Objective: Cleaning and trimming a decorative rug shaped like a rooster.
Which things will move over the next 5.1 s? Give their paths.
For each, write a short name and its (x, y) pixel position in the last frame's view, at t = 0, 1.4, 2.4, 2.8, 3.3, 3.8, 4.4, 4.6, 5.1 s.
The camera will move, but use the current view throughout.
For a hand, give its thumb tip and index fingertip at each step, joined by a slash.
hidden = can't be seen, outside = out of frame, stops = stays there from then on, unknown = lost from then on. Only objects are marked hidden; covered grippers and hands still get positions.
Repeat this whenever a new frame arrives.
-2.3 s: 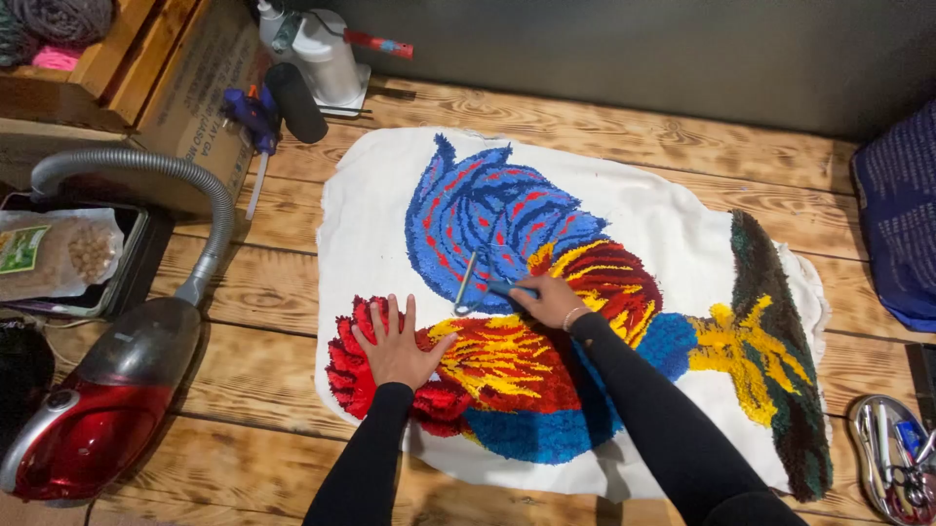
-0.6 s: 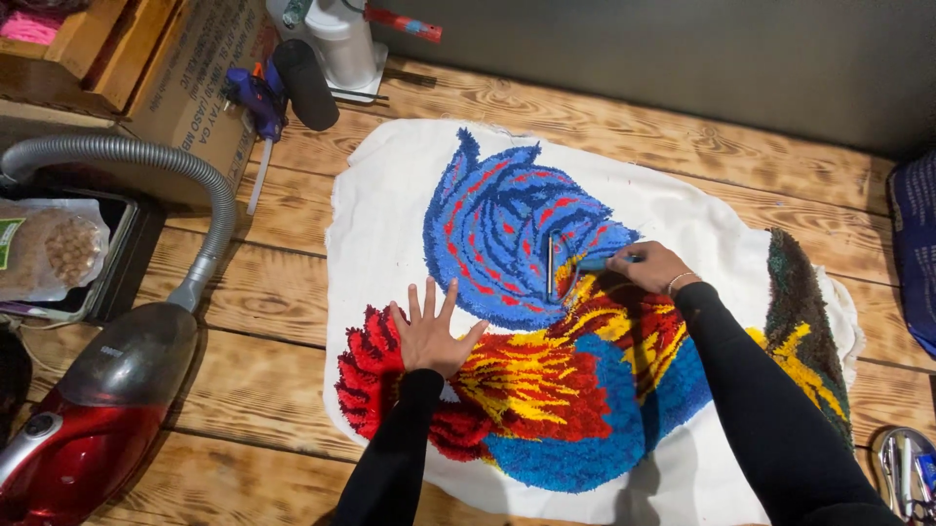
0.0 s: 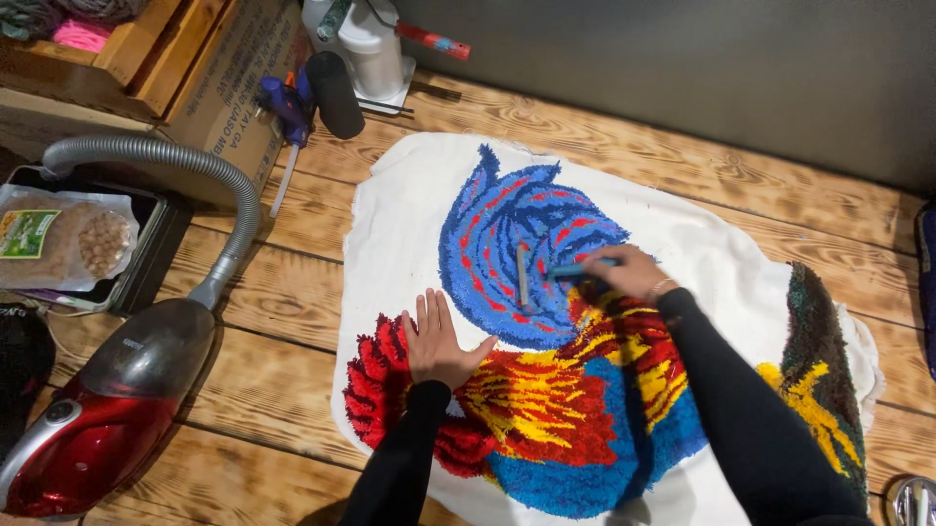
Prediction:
blue-handled lint scraper: (547, 273) (573, 257) (524, 251) (490, 237) (500, 229) (531, 230) (498, 193) (493, 215) (490, 196)
right hand: (589, 267)/(583, 267) (603, 260)/(606, 260) (557, 262)/(558, 261) (523, 253)/(523, 248) (535, 246)/(537, 242) (574, 231)/(578, 235) (533, 204)/(535, 205) (518, 235)/(527, 250) (493, 212)/(498, 244)

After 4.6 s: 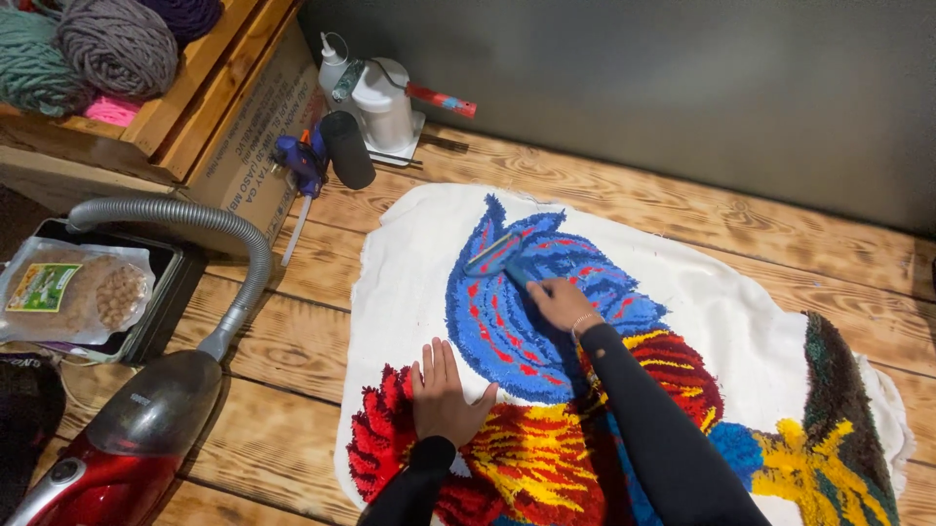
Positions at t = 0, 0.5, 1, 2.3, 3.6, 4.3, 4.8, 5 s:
blue-handled lint scraper: (505, 264) (502, 246) (496, 246) (543, 263) (558, 288) (552, 321) (545, 357) (632, 320)
left hand: (494, 385)/(441, 343) (494, 387)/(441, 344) (495, 386)/(441, 343) (491, 385)/(440, 343) (486, 388)/(467, 343) stops
right hand: (530, 285)/(539, 299) (504, 262)/(509, 293) (490, 265)/(495, 300) (533, 279)/(519, 307) (548, 308)/(534, 335) (536, 343)/(520, 369) (536, 373)/(522, 397) (615, 328)/(590, 355)

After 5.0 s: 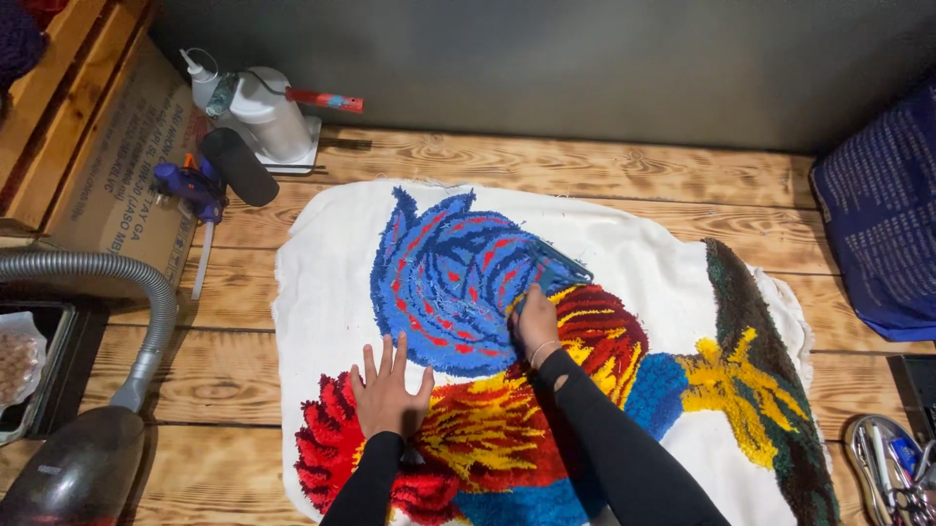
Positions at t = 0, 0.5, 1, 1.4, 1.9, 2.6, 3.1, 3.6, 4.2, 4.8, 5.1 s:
blue-handled lint scraper: (550, 272) (547, 286) (528, 260) (509, 241) (492, 234) (463, 304) (499, 322) (476, 416) (491, 422) (525, 426) (429, 470)
left hand: (428, 370)/(399, 333) (428, 372)/(400, 333) (425, 370)/(397, 332) (426, 367)/(397, 330) (427, 367)/(398, 328) (428, 363)/(399, 326) (429, 367)/(401, 328) (426, 431)/(413, 379) (439, 499)/(400, 424) outside/(369, 448) outside/(369, 448)
right hand: (537, 282)/(519, 312) (524, 307)/(510, 333) (514, 275)/(498, 307) (507, 252)/(489, 289) (490, 247)/(480, 277) (470, 330)/(473, 368) (522, 345)/(528, 369) (519, 400)/(526, 417) (524, 415)/(535, 415) (550, 423)/(567, 424) (465, 459)/(481, 453)

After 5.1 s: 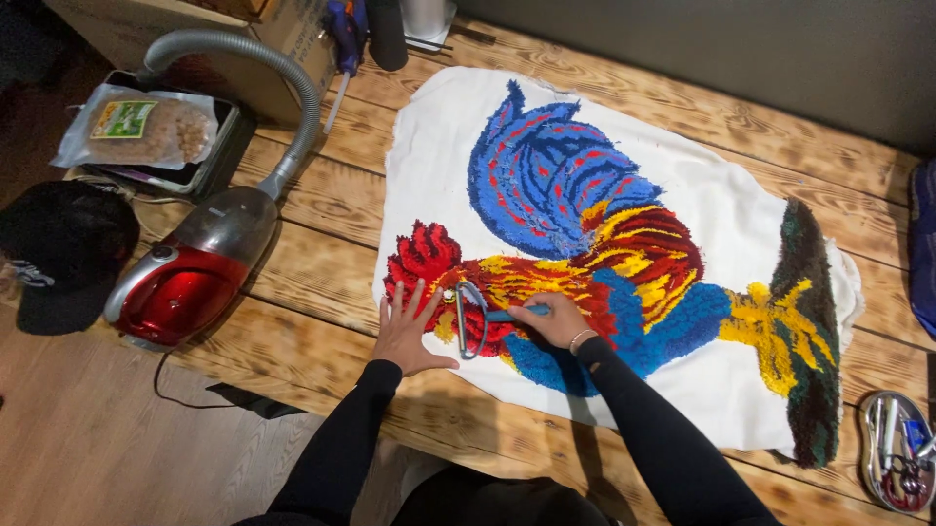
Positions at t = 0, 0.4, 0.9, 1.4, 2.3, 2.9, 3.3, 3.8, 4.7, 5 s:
blue-handled lint scraper: (486, 317) (476, 299) (477, 296) (482, 280) (464, 266) (448, 236) (459, 223) (444, 247) (429, 262) (456, 226)
left hand: (456, 371)/(439, 287) (457, 371)/(440, 288) (460, 369)/(432, 282) (462, 356)/(399, 283) (461, 351)/(391, 286) stops
right hand: (520, 313)/(531, 318) (503, 291)/(516, 298) (501, 287)/(515, 296) (504, 268)/(517, 264) (482, 251)/(497, 252) (467, 224)/(484, 222) (474, 210)/(489, 207) (466, 228)/(480, 227) (450, 239)/(467, 242) (478, 212)/(495, 215)

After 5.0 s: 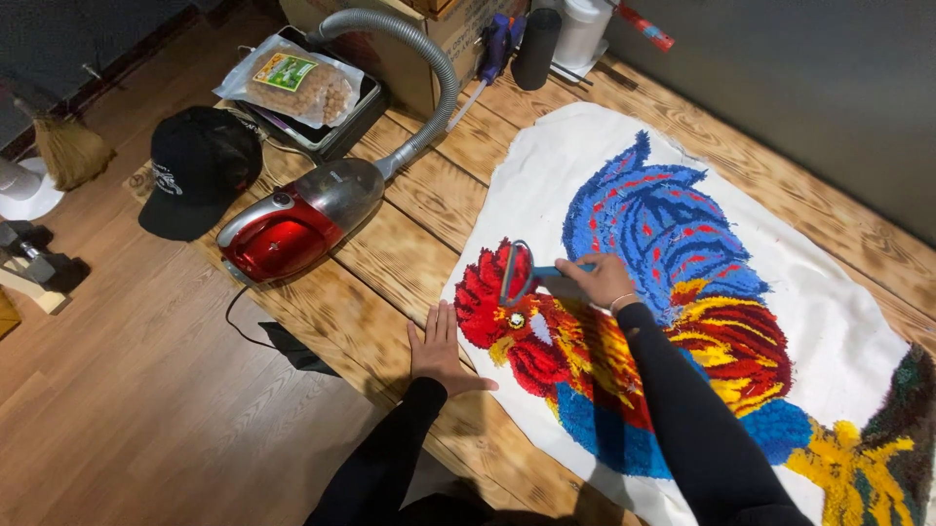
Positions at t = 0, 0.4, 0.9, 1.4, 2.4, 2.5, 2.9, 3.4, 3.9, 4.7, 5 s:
blue-handled lint scraper: (532, 273) (518, 320) (502, 314) (505, 297) (540, 324) (525, 324) (579, 349) (592, 346) (588, 341) (628, 399) (544, 379)
left hand: (495, 391)/(448, 305) (496, 393)/(446, 307) (490, 393)/(445, 308) (485, 384)/(448, 306) (451, 389)/(458, 311) (450, 388)/(458, 311) (485, 370)/(453, 313) (487, 341)/(453, 319) (488, 346)/(458, 307) (507, 347)/(507, 322) (509, 349)/(507, 326)
right hand: (558, 268)/(573, 276) (536, 342)/(537, 372) (511, 330)/(509, 361) (506, 310)/(498, 355) (559, 340)/(560, 375) (549, 335)/(548, 369) (615, 355)/(629, 391) (629, 353)/(638, 383) (620, 346)/(626, 364) (663, 406)/(673, 416) (584, 389)/(593, 397)

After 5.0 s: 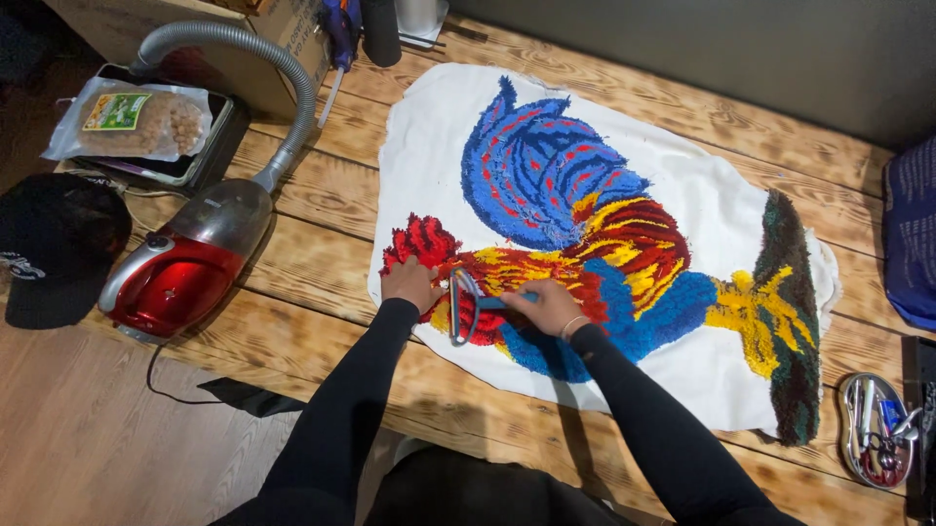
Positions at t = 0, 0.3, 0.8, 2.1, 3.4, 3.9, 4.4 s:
blue-handled lint scraper: (478, 304) (562, 297) (597, 313) (591, 302) (598, 283) (615, 292) (615, 299)
left hand: (442, 291)/(434, 273) (438, 283)/(429, 279) (471, 307)/(439, 287) (489, 316)/(494, 288) (478, 331)/(494, 286) stops
right hand: (513, 297)/(525, 303) (584, 292)/(596, 301) (626, 308)/(635, 313) (619, 299)/(635, 304) (581, 295)/(567, 317) (611, 299)/(588, 326) (602, 307)/(579, 334)

